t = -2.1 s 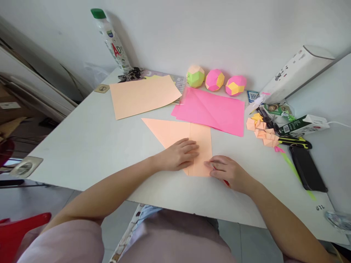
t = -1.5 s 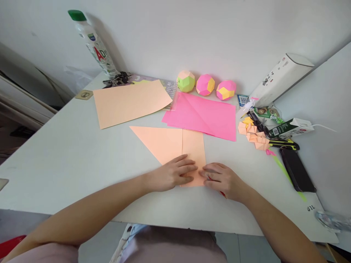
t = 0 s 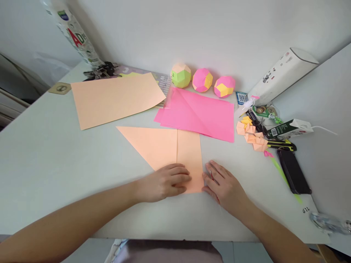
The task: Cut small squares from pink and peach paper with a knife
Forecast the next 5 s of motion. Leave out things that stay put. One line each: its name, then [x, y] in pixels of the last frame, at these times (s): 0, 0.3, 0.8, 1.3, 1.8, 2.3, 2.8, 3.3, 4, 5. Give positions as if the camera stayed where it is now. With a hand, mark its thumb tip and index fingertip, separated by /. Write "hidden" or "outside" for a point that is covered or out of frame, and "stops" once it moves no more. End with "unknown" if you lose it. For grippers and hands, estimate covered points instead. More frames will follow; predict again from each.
left hand: [187, 190]/[185, 193] [187, 188]/[185, 193] [181, 180]/[187, 186] [183, 186]/[187, 188] [184, 187]/[189, 189] [183, 187]/[189, 189] [184, 187]/[189, 189] [182, 186]/[190, 189] stops

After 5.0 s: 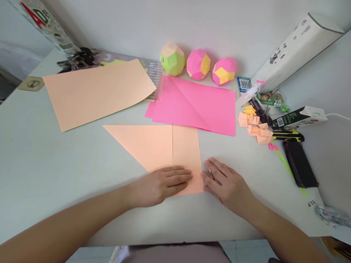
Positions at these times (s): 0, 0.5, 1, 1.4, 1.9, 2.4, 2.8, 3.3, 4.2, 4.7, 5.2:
left hand: [179, 186]/[190, 188] [180, 189]/[189, 190] [177, 187]/[189, 188] [179, 195]/[188, 194] [180, 193]/[188, 193] [179, 190]/[191, 190] [175, 224]/[196, 192] [175, 226]/[196, 191] [177, 224]/[195, 197] [176, 224]/[194, 194] [176, 223]/[193, 194]

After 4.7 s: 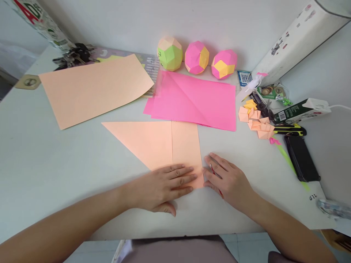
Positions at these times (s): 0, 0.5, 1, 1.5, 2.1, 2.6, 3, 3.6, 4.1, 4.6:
left hand: [177, 218]/[195, 189] [177, 217]/[193, 189] [177, 217]/[193, 190] [176, 217]/[194, 190] [176, 217]/[194, 191] [176, 216]/[194, 190] [177, 217]/[195, 191] [178, 216]/[195, 191] [178, 198]/[184, 194] [178, 195]/[184, 195]

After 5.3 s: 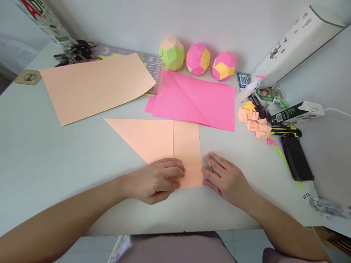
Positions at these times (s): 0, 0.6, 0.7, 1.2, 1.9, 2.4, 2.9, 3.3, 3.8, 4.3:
large creased peach paper sheet: [166, 144] [166, 144] [166, 144] [166, 144] [166, 144] [166, 144] [166, 144] [166, 144] [166, 144] [169, 156]
red pen: [216, 178] [204, 201] [199, 200] [196, 198] [194, 199] [194, 199] [194, 199] [196, 189] [215, 177] [208, 182]
small peach paper square: [192, 175] [193, 173] [195, 170] [196, 170] [196, 169] [196, 170] [196, 169] [191, 178] stops
left hand: [175, 187]/[179, 193] [174, 184]/[175, 193] [174, 184]/[175, 192] [172, 180]/[172, 189] [173, 180]/[172, 190] [173, 180]/[173, 190] [173, 180]/[172, 189] [171, 180]/[170, 184] [144, 131]/[149, 146] [154, 134]/[151, 130]
right hand: [205, 177]/[204, 171] [185, 191]/[189, 200] [181, 190]/[184, 200] [181, 189]/[186, 196] [180, 188]/[185, 196] [180, 188]/[186, 196] [181, 188]/[187, 196] [188, 178]/[198, 181] [208, 166]/[200, 161] [197, 185]/[193, 174]

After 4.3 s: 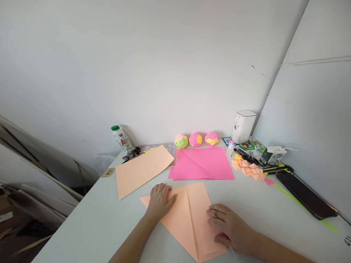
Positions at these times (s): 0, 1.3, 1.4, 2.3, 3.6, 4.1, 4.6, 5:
large creased peach paper sheet: [186, 214] [190, 216] [191, 216] [190, 215] [191, 224] [212, 223] [199, 236] [199, 243]
red pen: [223, 232] [226, 235] [226, 236] [218, 251] [222, 233] [202, 212] [217, 243] [191, 225]
small peach paper square: [211, 242] [217, 244] [218, 244] [209, 246] hidden hidden hidden hidden
left hand: [174, 194]/[171, 192] [181, 200]/[177, 194] [184, 204]/[178, 195] [178, 195]/[179, 194] [186, 213]/[177, 193] [202, 219]/[200, 197] [186, 238]/[185, 207] [191, 238]/[185, 201]
right hand: [215, 237]/[208, 226] [217, 227]/[214, 226] [218, 226]/[214, 226] [208, 253]/[203, 250] [216, 231]/[207, 222] [194, 202]/[191, 204] [212, 229]/[202, 228] [184, 215]/[179, 220]

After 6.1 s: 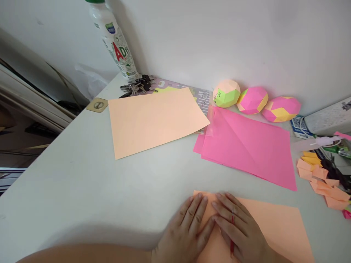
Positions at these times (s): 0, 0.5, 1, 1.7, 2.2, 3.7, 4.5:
large creased peach paper sheet: [252, 235] [252, 235] [252, 235] [252, 235] [252, 235] [252, 235] [246, 254]
red pen: [233, 240] [234, 239] [231, 237] [231, 233] [231, 231] [231, 232] [254, 232]
left hand: [207, 237]/[219, 214] [207, 242]/[215, 218] [208, 250]/[213, 216] outside/[214, 213] [212, 262]/[213, 213] [190, 199]/[187, 216] [192, 229]/[212, 216]
right hand: [224, 226]/[211, 216] [226, 225]/[213, 217] [225, 221]/[211, 216] [225, 218]/[213, 212] [225, 217]/[213, 211] [223, 216]/[213, 212] [235, 211]/[228, 213]

